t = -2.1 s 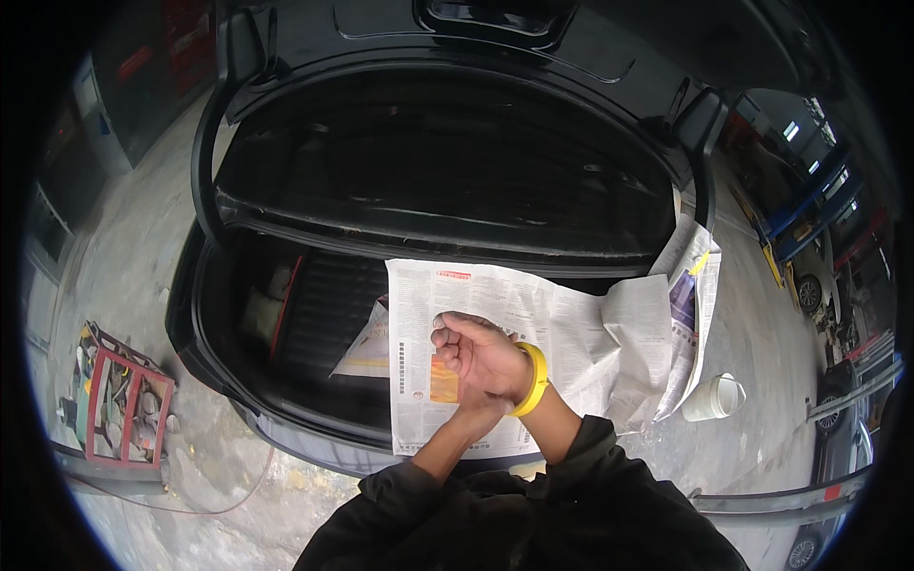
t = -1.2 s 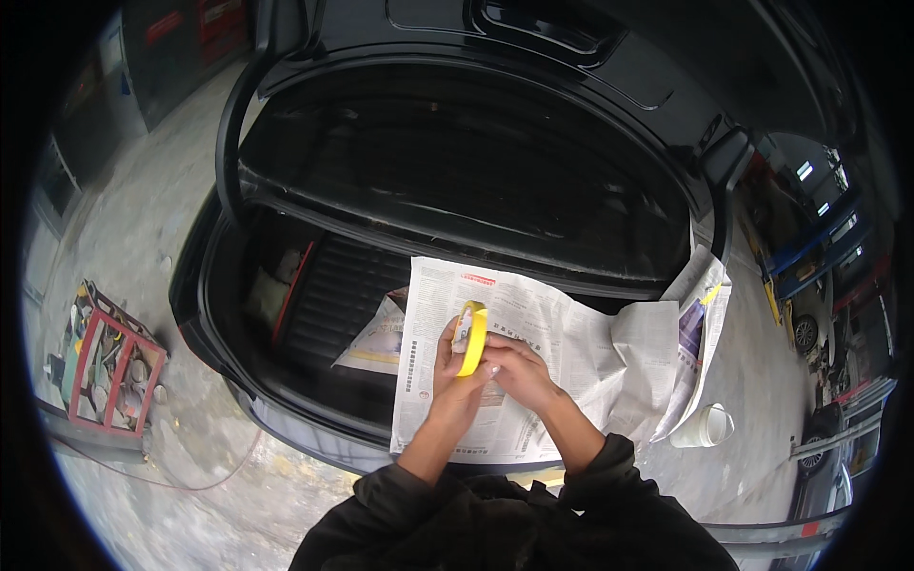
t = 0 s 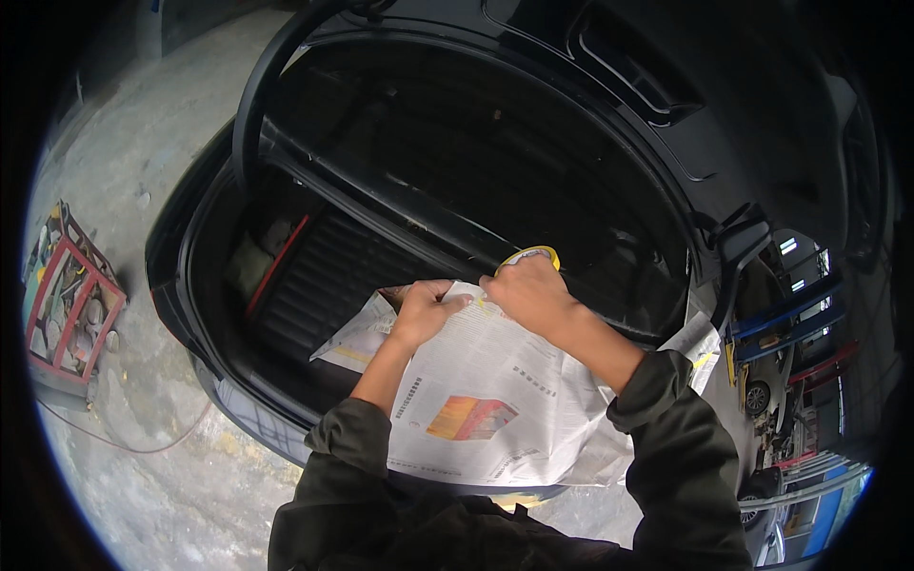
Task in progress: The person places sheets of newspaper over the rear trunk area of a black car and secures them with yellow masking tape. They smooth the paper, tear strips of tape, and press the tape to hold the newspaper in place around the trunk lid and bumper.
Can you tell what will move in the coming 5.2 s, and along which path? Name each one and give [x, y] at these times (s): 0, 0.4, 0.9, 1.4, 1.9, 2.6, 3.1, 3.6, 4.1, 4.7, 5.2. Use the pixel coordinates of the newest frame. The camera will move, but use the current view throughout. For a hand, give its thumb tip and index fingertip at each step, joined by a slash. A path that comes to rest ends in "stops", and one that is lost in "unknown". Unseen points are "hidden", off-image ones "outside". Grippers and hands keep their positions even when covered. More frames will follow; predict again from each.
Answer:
yellow masking tape roll: [530, 264] [529, 261] [554, 210] hidden hidden [544, 535] [566, 477] [576, 474] [557, 487] [567, 487] [563, 476]
newspaper sheet with orange picture: [507, 393] [508, 393] [517, 391] [505, 395] [536, 407] [578, 465] [592, 487] [603, 492] [598, 495] [613, 487] [606, 458]
left hand: [469, 302]/[466, 299] [482, 306]/[477, 292] [466, 294]/[461, 278] [486, 289]/[491, 260] [564, 295]/[573, 281] [611, 443]/[610, 441] [620, 513]/[622, 513] [638, 506]/[651, 506] [640, 501]/[659, 495] [671, 469]/[685, 461] [590, 484]/[597, 481]
right hand: [503, 298]/[502, 290] [507, 292]/[506, 289] [526, 229]/[523, 223] [539, 202]/[543, 204] [621, 471]/[617, 463] [542, 530]/[550, 519] [543, 481]/[572, 462] [565, 467]/[588, 463] [550, 480]/[566, 473] [567, 477]/[575, 476] [575, 459]/[570, 462]

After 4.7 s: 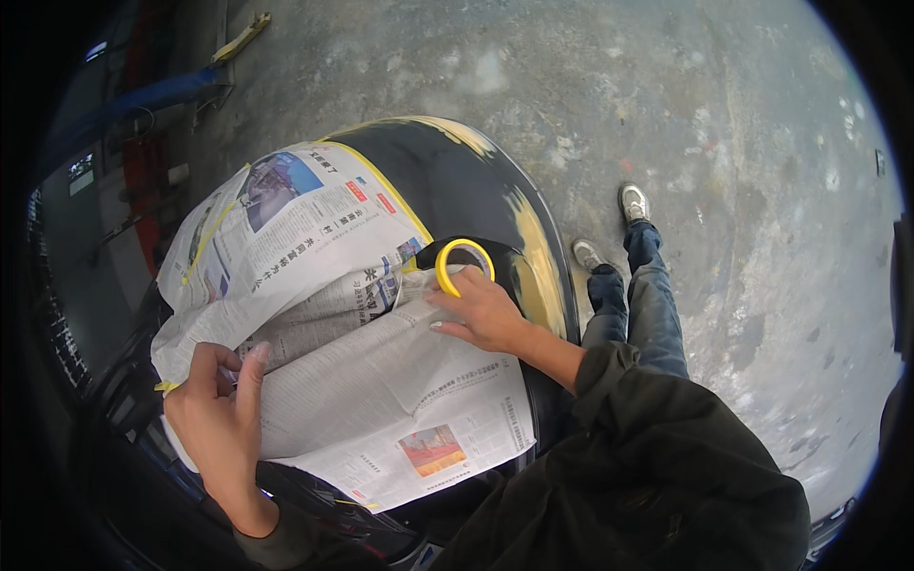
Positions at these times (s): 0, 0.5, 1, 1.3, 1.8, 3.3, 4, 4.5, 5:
yellow masking tape roll: [466, 268] [455, 260] [494, 262] [463, 274] [386, 321] [416, 296] [479, 284] [450, 318] [469, 274]
newspaper sheet with orange picture: [386, 393] [365, 381] [391, 367] [374, 373] [349, 386] [362, 383] [388, 360] [389, 357] [397, 350]
left hand: [252, 342]/[223, 369] [418, 350]/[406, 337] [343, 283]/[334, 286] [320, 295]/[313, 294] [338, 321]/[323, 298] [333, 271]/[301, 287] [405, 310]/[390, 292] [428, 334]/[422, 317] [357, 286]/[353, 280]
right hand: [441, 323]/[433, 298] [412, 293]/[423, 281] [447, 282]/[462, 272] [428, 311]/[434, 299] [389, 342]/[381, 280] [392, 269]/[396, 282] [454, 305]/[450, 274] [452, 334]/[439, 289] [439, 288]/[448, 288]

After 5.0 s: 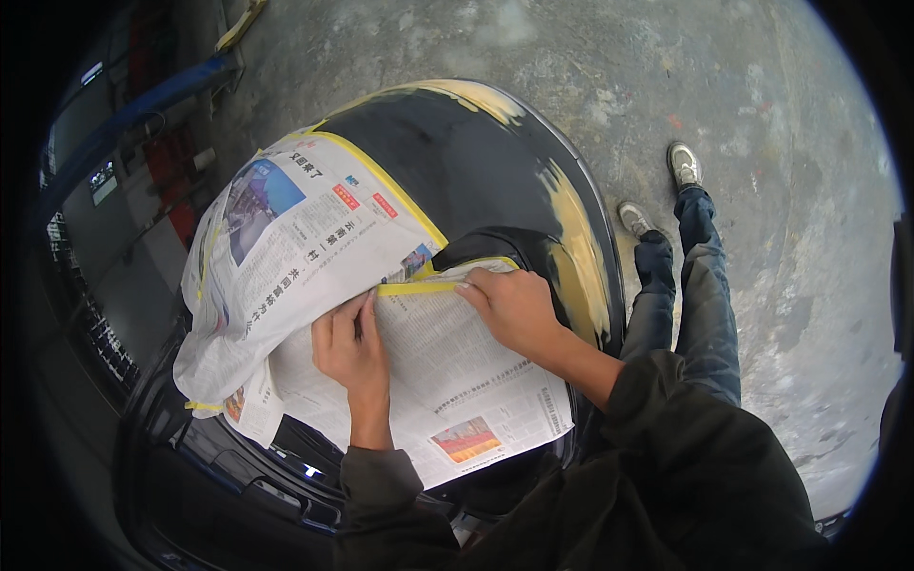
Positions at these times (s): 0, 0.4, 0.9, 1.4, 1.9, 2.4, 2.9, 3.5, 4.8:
yellow masking tape roll: [497, 271] [492, 269] hidden hidden hidden [549, 284] [529, 310] [453, 304] hidden
newspaper sheet with orange picture: [414, 368] [419, 362] [426, 365] [431, 362] [430, 365] [432, 368] [430, 374] [423, 374] [373, 430]
left hand: [366, 298]/[360, 294] [390, 308]/[386, 310] [408, 316]/[414, 288] [414, 318]/[422, 290] [458, 319]/[468, 285] [479, 312]/[492, 280] [424, 319]/[431, 288] [415, 310]/[411, 304] [335, 312]/[328, 313]
right hand: [462, 290]/[473, 287] [455, 286]/[466, 285] [466, 261]/[471, 260] [489, 269]/[501, 269] [493, 271]/[501, 273] [550, 281]/[537, 281] [530, 313]/[517, 306] [451, 323]/[437, 282] [580, 212]/[577, 217]

